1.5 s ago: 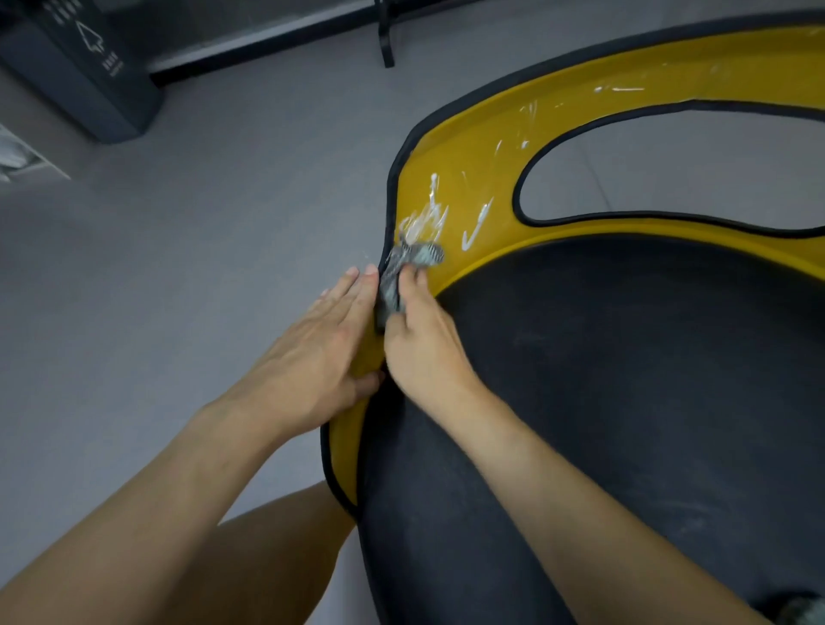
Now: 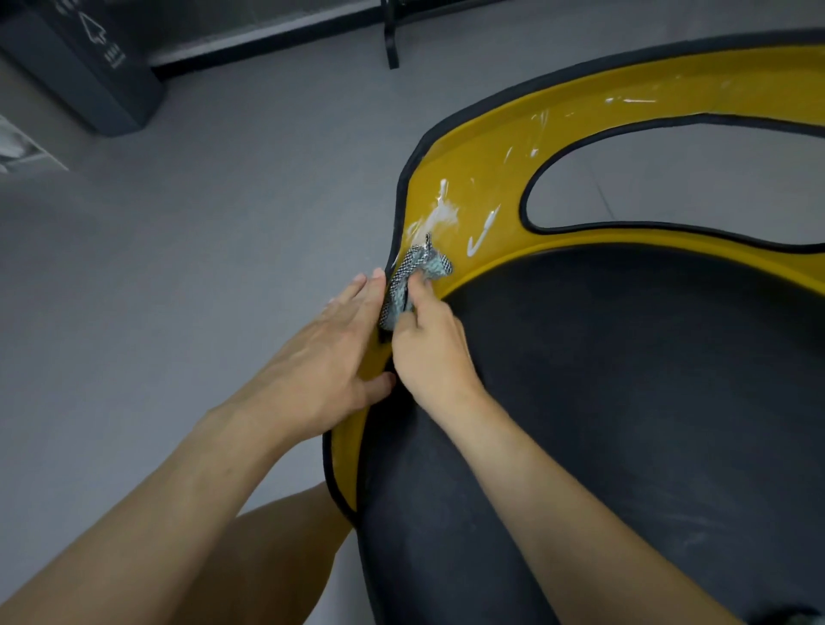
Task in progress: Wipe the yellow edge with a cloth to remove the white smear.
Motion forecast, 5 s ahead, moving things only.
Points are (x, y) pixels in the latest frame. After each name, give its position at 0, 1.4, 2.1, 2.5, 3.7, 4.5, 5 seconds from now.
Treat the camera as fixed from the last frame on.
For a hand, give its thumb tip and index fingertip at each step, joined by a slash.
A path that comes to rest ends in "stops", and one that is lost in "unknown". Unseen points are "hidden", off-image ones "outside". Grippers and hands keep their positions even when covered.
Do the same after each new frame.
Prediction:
grey-green cleaning cloth: (412, 273) (423, 251) (444, 178) (436, 211) (456, 222) (493, 203) (512, 163)
left hand: (399, 375)/(382, 265) (406, 367)/(387, 236) (402, 369)/(387, 238) (406, 363)/(389, 234) (406, 351)/(388, 227) (412, 349)/(390, 224) (415, 347)/(388, 218)
right hand: (403, 308)/(414, 257) (389, 329)/(420, 258) (403, 267)/(450, 180) (408, 297)/(440, 212) (445, 308)/(463, 233) (440, 255)/(497, 202) (453, 223)/(519, 162)

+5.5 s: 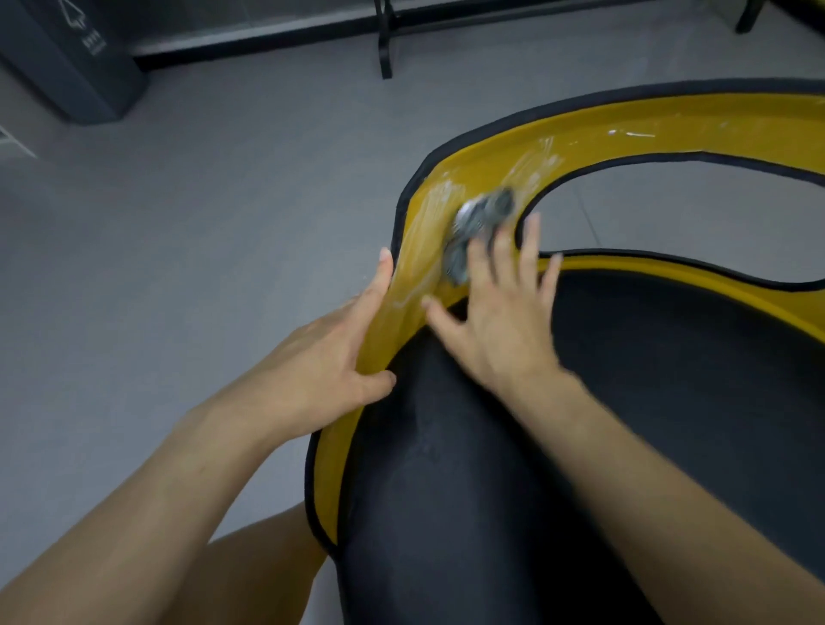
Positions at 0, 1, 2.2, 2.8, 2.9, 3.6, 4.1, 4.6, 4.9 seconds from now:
grey-green cleaning cloth: (474, 228) (429, 247) (491, 208) (499, 197) (513, 190) (586, 131) outside (778, 145) outside
left hand: (404, 372)/(388, 241) (393, 368)/(391, 239) (399, 363)/(394, 238) (404, 354)/(389, 228) (415, 336)/(389, 209) (495, 239)/(481, 111) (505, 242)/(505, 114) (516, 241)/(525, 117) (513, 243)/(525, 119)
right hand: (431, 292)/(483, 223) (426, 324)/(432, 246) (469, 285)/(491, 215) (471, 276)/(497, 207) (489, 267)/(516, 199) (549, 222)/(592, 139) (754, 244)/outside (711, 198)/(760, 149) (717, 220)/(774, 156)

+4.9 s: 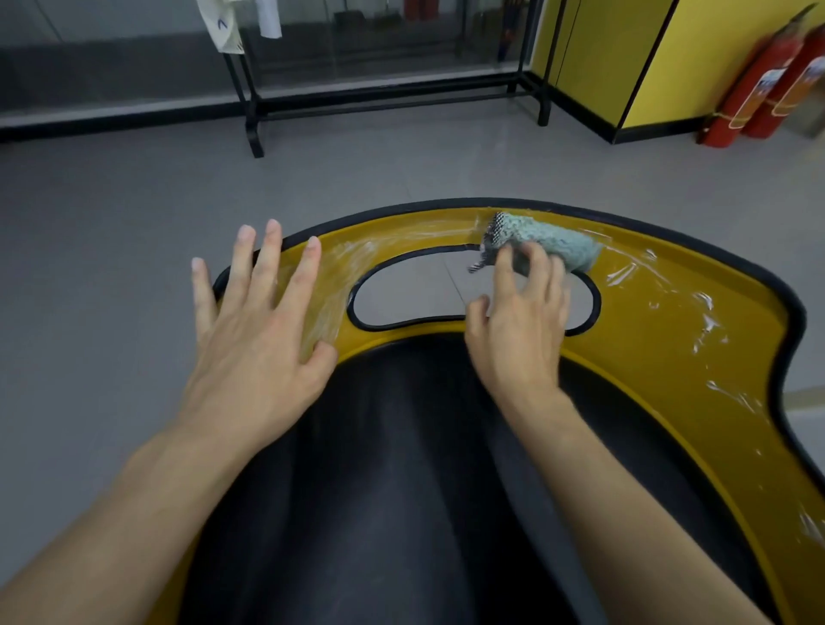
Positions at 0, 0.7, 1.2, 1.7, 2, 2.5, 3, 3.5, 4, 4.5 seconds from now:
grey-green cleaning cloth: (538, 241) (576, 242) (615, 294) (620, 267) (606, 291) (606, 314) (631, 332) (635, 330) (643, 297) (641, 289)
left hand: (320, 337)/(307, 236) (322, 339)/(312, 241) (323, 335)/(313, 240) (421, 291)/(421, 189) (528, 265)/(572, 177) (514, 266)/(584, 185) (510, 263)/(586, 182) (511, 266)/(585, 182) (541, 362)/(580, 319) (654, 361)/(657, 289)
right hand: (486, 296)/(512, 247) (546, 307)/(561, 246) (571, 354)/(605, 289) (562, 327)/(604, 255) (551, 350)/(594, 283) (553, 372)/(595, 307) (576, 390)/(612, 323) (573, 378)/(621, 312) (616, 332)/(656, 263) (773, 375)/(741, 300)

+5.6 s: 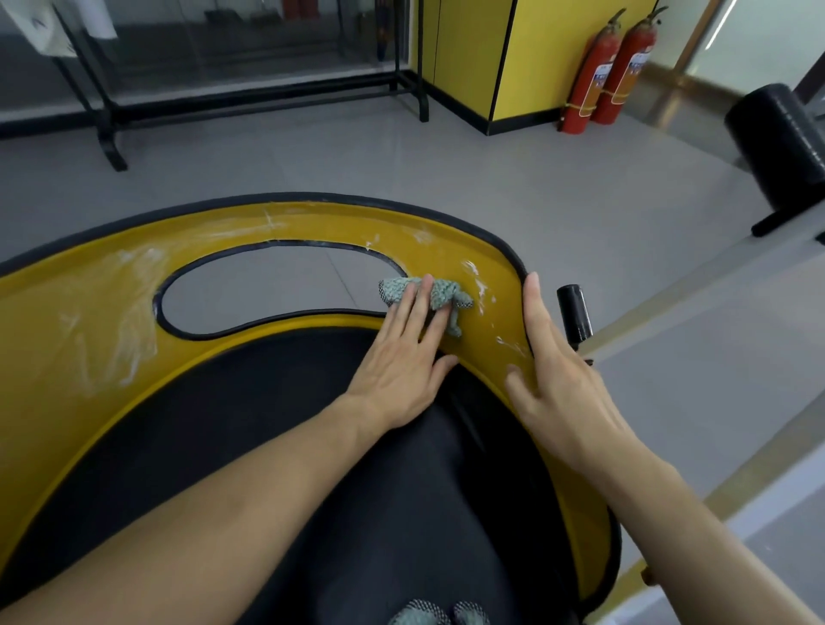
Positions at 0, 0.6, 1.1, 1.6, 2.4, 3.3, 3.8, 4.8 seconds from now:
grey-green cleaning cloth: (428, 295) (422, 262) (385, 247) (384, 249) (395, 240) (477, 320) (473, 275) (489, 311)
left hand: (453, 353)/(440, 294) (460, 309)/(423, 253) (389, 289)/(380, 249) (413, 318)/(388, 250) (424, 294)/(391, 231) (468, 367)/(470, 308) (477, 331)/(479, 278) (503, 381)/(495, 320)
right hand: (508, 364)/(534, 270) (485, 369)/(537, 274) (479, 364)/(538, 272) (472, 363)/(538, 272) (479, 370)/(538, 275) (501, 379)/(534, 274) (502, 377)/(537, 273) (524, 443)/(542, 343)

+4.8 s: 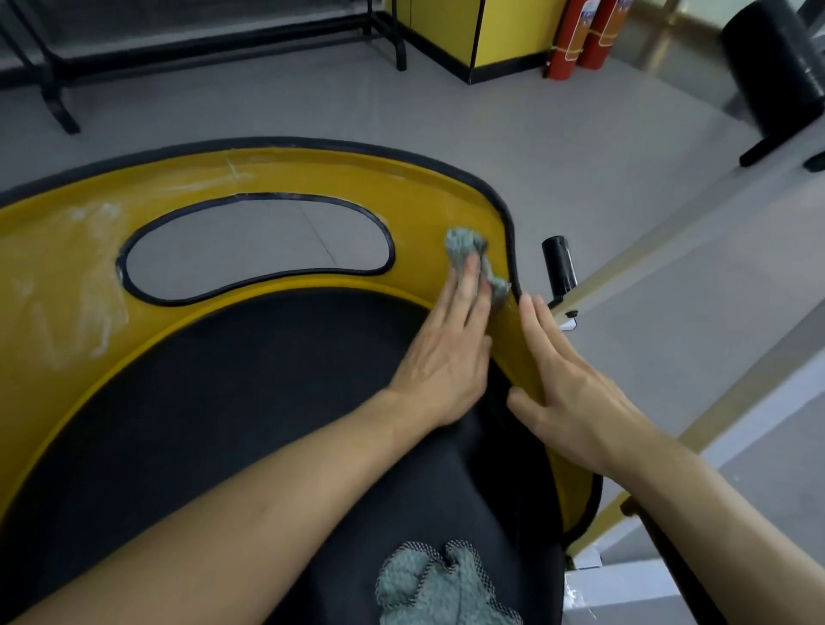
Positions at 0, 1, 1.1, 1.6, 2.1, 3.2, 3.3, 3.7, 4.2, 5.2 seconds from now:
grey-green cleaning cloth: (473, 260) (493, 328) (490, 306) (501, 301) (516, 348) (544, 429) (533, 392) (547, 400) (531, 395) (449, 211)
left hand: (488, 331)/(479, 269) (496, 396)/(504, 331) (504, 367)/(499, 303) (519, 377)/(510, 317) (537, 416)/(539, 350) (539, 503)/(563, 437) (540, 471)/(552, 403) (535, 477)/(547, 405) (541, 440)/(534, 379) (464, 275)/(454, 207)
right hand: (510, 389)/(527, 289) (515, 406)/(537, 302) (517, 407)/(538, 303) (558, 445)/(556, 337) (586, 474)/(560, 360) (581, 481)/(562, 368) (588, 479)/(567, 374) (597, 478)/(567, 373) (591, 489)/(575, 368) (529, 367)/(540, 277)

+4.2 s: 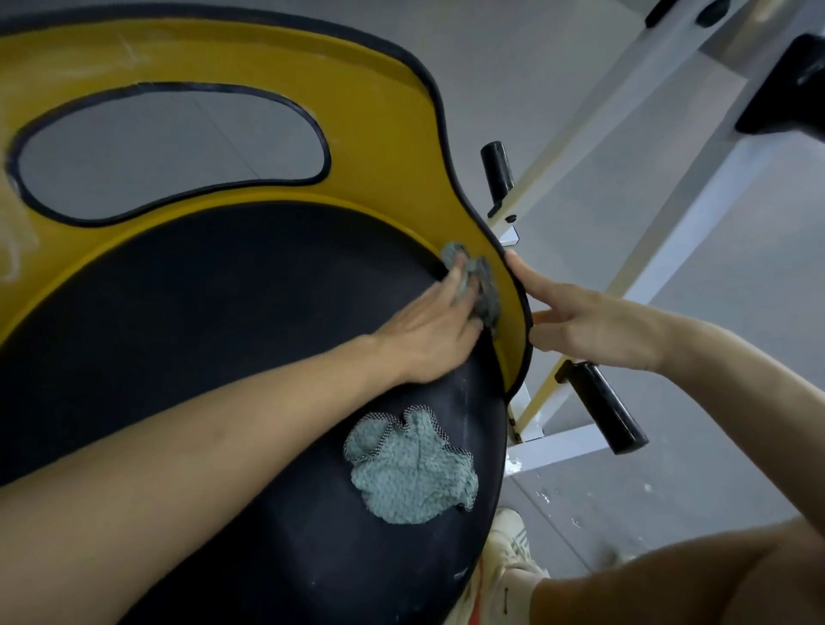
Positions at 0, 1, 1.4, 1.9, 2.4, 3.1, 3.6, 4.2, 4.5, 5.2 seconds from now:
grey-green cleaning cloth: (472, 281) (377, 93) (278, 57) (233, 61) (188, 61) (46, 97) (106, 75) (177, 64) outside outside
left hand: (482, 318)/(475, 269) (399, 163)/(382, 89) (336, 145)/(302, 65) (275, 149)/(239, 70) (240, 148)/(190, 64) (141, 166)/(58, 96) (169, 148)/(106, 78) (215, 147)/(174, 62) (110, 183)/(3, 115) (60, 197)/outside
right hand: (519, 333)/(503, 232) (463, 237)/(469, 152) (382, 137)/(383, 7) (344, 94)/outside (279, 65)/outside (274, 46)/outside (281, 46)/outside (234, 58)/outside (159, 82)/outside (164, 84)/outside

